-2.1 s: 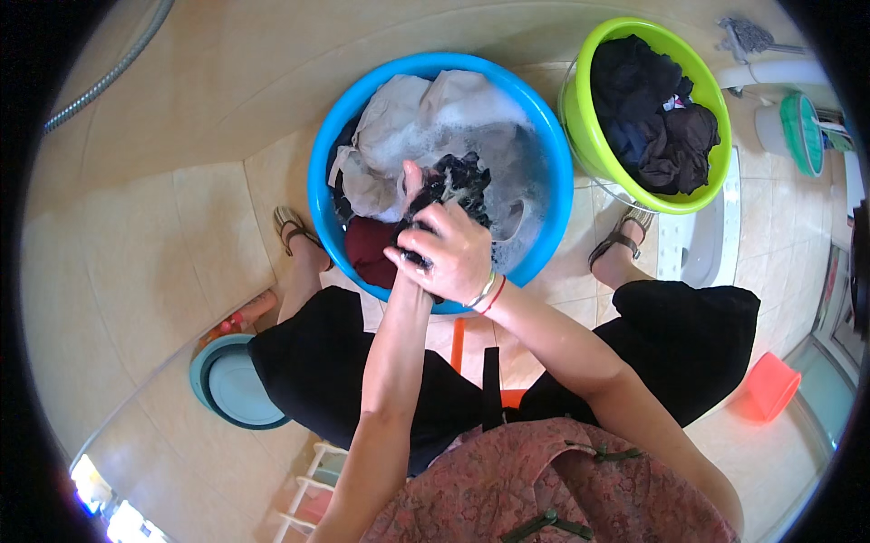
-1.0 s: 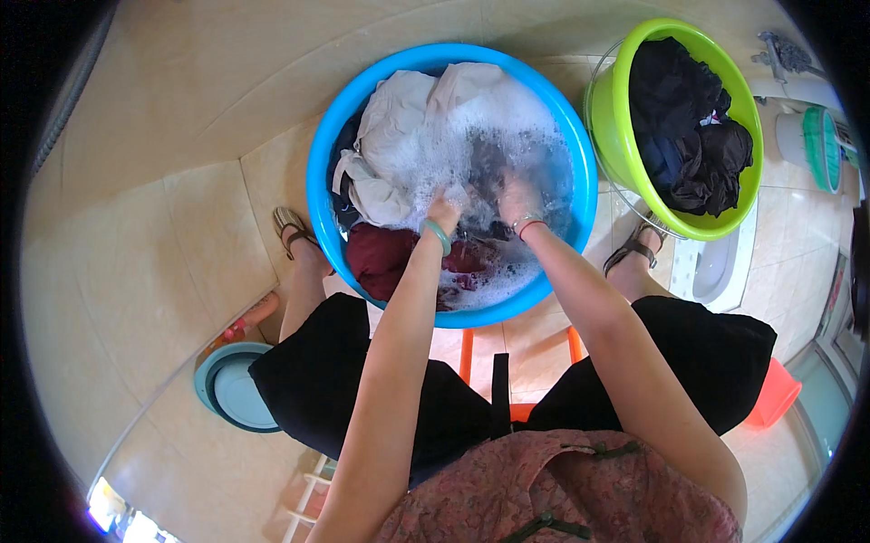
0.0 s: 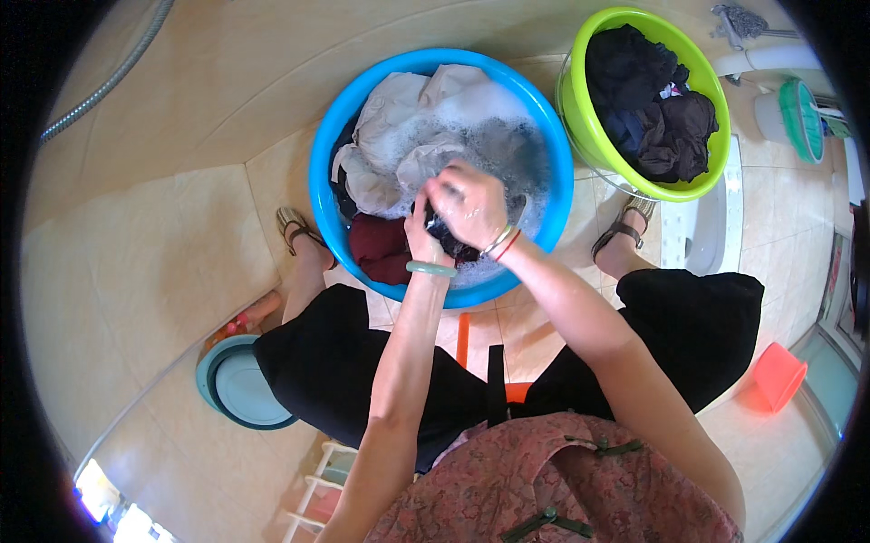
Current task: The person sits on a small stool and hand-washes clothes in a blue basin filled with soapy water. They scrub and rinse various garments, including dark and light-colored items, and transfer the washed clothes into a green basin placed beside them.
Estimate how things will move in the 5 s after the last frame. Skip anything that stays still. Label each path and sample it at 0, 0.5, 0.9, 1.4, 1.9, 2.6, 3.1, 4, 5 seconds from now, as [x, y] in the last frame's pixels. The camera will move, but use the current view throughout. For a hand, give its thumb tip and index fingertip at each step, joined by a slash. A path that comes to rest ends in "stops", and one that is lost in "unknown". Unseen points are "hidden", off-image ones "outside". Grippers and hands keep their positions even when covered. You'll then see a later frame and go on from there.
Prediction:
black garment: [451, 228] [459, 183] [472, 197] [459, 201] [420, 199] [459, 191] [495, 219] [476, 213] [470, 223]
left hand: [419, 192]/[433, 186] [452, 213]/[429, 169] [446, 213]/[445, 199] [434, 178]/[432, 164] [373, 138]/[387, 124] [443, 195]/[458, 195] [450, 189]/[468, 182] [414, 239]/[463, 208] [425, 247]/[480, 225]
right hand: [435, 187]/[442, 186] [486, 185]/[486, 155] [496, 190]/[486, 174] [488, 181]/[481, 167] [474, 173]/[473, 136] [494, 188]/[481, 163] [529, 246]/[499, 207] [490, 142]/[459, 139] [522, 138]/[494, 116]

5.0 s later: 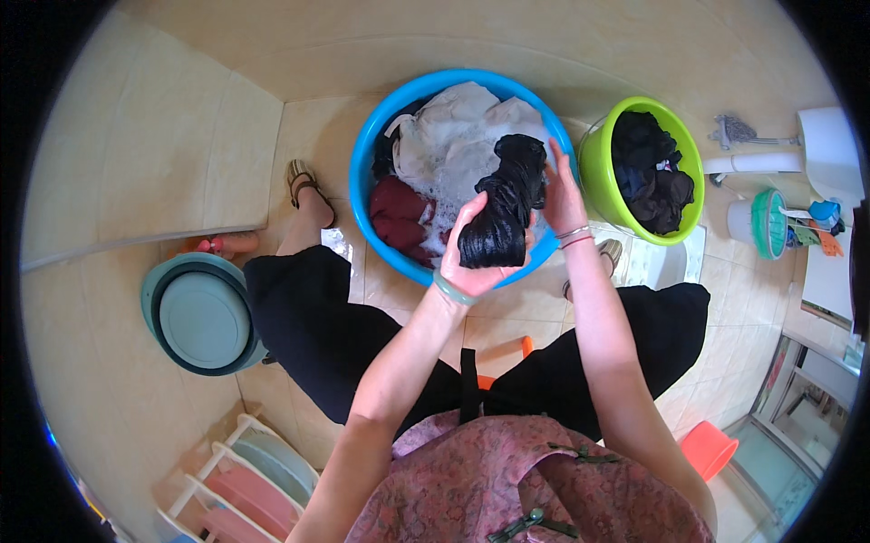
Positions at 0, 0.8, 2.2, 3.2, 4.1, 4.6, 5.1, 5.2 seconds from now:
black garment: [504, 204] [521, 192] [593, 143] [645, 155] stops
light grey garment: [451, 132] [451, 132] [451, 132] [458, 136] [485, 167] [498, 191] [540, 188] [531, 220]
dark garment with grey trim: [383, 149] [383, 149] [383, 149] [383, 149] [445, 185] [448, 170] [434, 146] [434, 146]
left hand: [479, 197]/[521, 199] [541, 226]/[514, 199] [601, 180]/[589, 137] [423, 157]/[400, 136] [457, 213]/[447, 209] [438, 178]/[430, 171] [453, 140]/[499, 150] [473, 130]/[515, 139]
right hand: [562, 156]/[539, 140] [510, 133]/[496, 126] [621, 155]/[626, 145] [504, 152]/[504, 128] [508, 201]/[509, 190] [522, 172]/[518, 172] [586, 150]/[572, 141] [586, 197]/[568, 170]

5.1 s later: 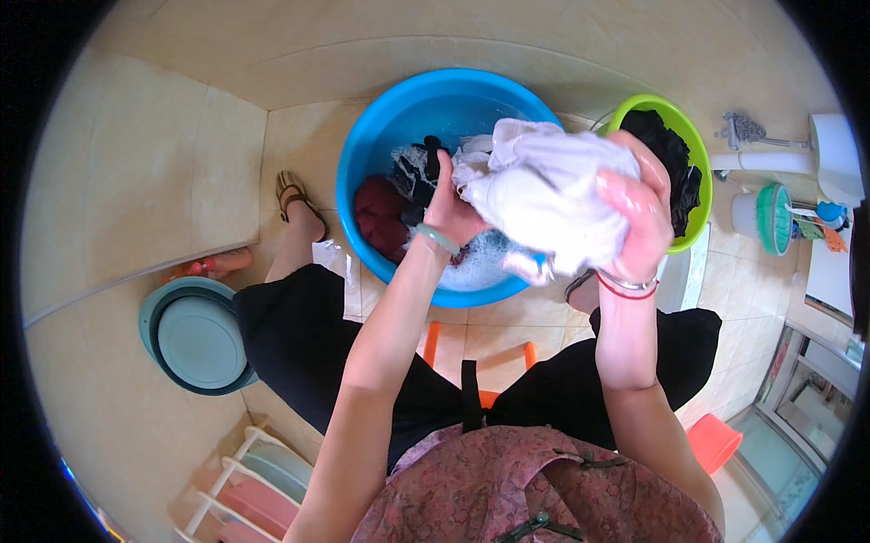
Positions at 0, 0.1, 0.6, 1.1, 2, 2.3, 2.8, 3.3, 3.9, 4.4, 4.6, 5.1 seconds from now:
light grey garment: [541, 194] [531, 228] [502, 186] [478, 189] [512, 176] [511, 168] [474, 197] [466, 225] [498, 221] [479, 246] [482, 251] [530, 261]
left hand: [444, 151]/[496, 158] [467, 140]/[513, 147] [453, 214]/[467, 206] [478, 239]/[479, 192] [453, 152]/[490, 156] [458, 173]/[477, 171] [453, 214]/[452, 194] [431, 230]/[426, 195] [416, 189]/[418, 179] [411, 238]/[418, 227] [395, 234]/[399, 209] [473, 248]/[466, 206]
right hand: [599, 192]/[582, 176] [597, 251]/[577, 216] [511, 205]/[524, 198] [481, 214]/[481, 174] [453, 230]/[467, 232] [438, 205]/[453, 208] [502, 202]/[511, 207] [491, 211]/[492, 209] [570, 179]/[568, 178] [526, 242]/[531, 233] [557, 217]/[559, 209] [588, 196]/[575, 187]

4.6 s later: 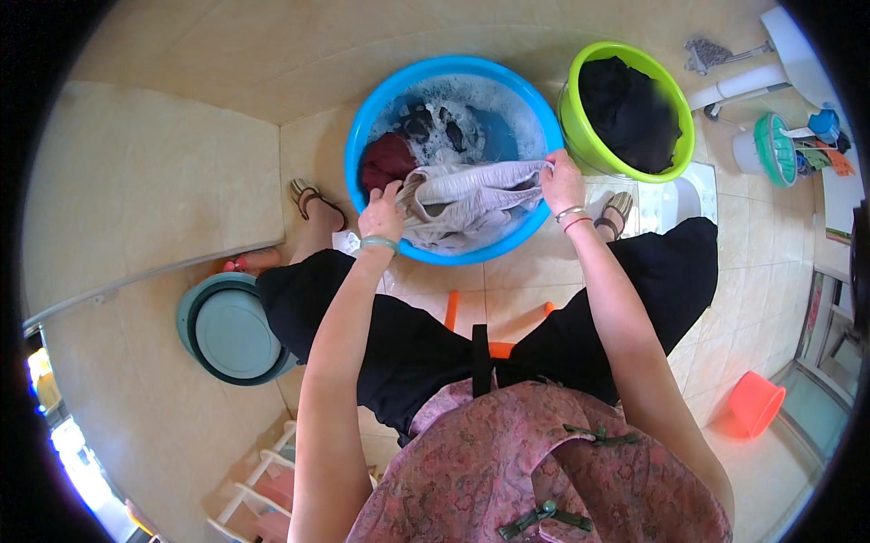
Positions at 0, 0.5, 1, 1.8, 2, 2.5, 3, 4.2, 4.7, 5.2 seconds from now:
light grey garment: [466, 198] [488, 179] [467, 169] [471, 94] [529, 83] [457, 139] [507, 122] [504, 180] [506, 172] [499, 169]
left hand: [399, 208]/[400, 186] [467, 206]/[454, 170] [434, 144]/[435, 138] [489, 47]/[460, 13] outside [385, 106]/[377, 95] [443, 183]/[448, 195] [444, 169]/[482, 151] [499, 194]/[510, 189] [522, 212]/[517, 198]
right hand: [541, 168]/[541, 161] [538, 125]/[524, 120] [509, 147]/[508, 140] [459, 214]/[476, 138] [461, 196]/[478, 149] [533, 155]/[533, 148] [564, 106]/[566, 53] [550, 160]/[530, 162] [522, 136]/[501, 141] [476, 143]/[474, 130]

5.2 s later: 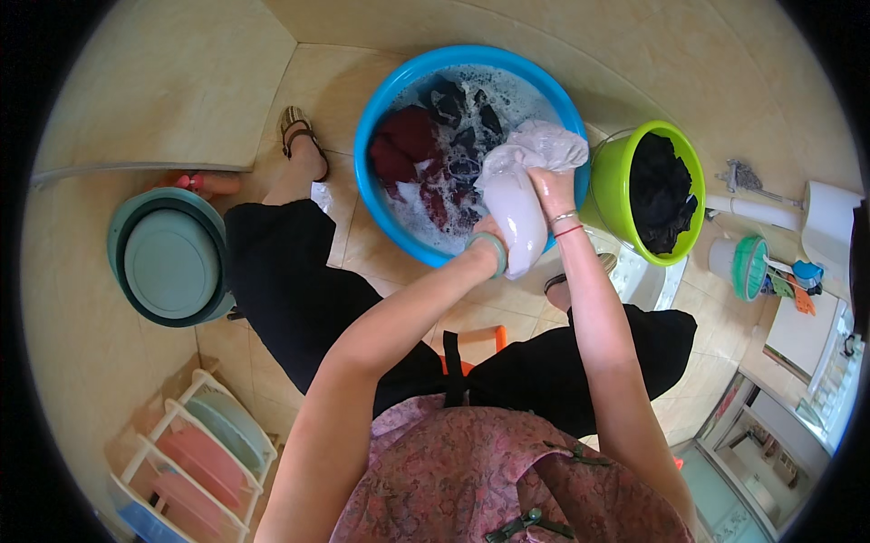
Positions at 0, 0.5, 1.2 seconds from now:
left hand: [523, 237]/[521, 220] [496, 184]/[524, 190] [511, 173]/[533, 178]
right hand: [525, 159]/[526, 144] [550, 178]/[550, 165] [559, 191]/[585, 155]

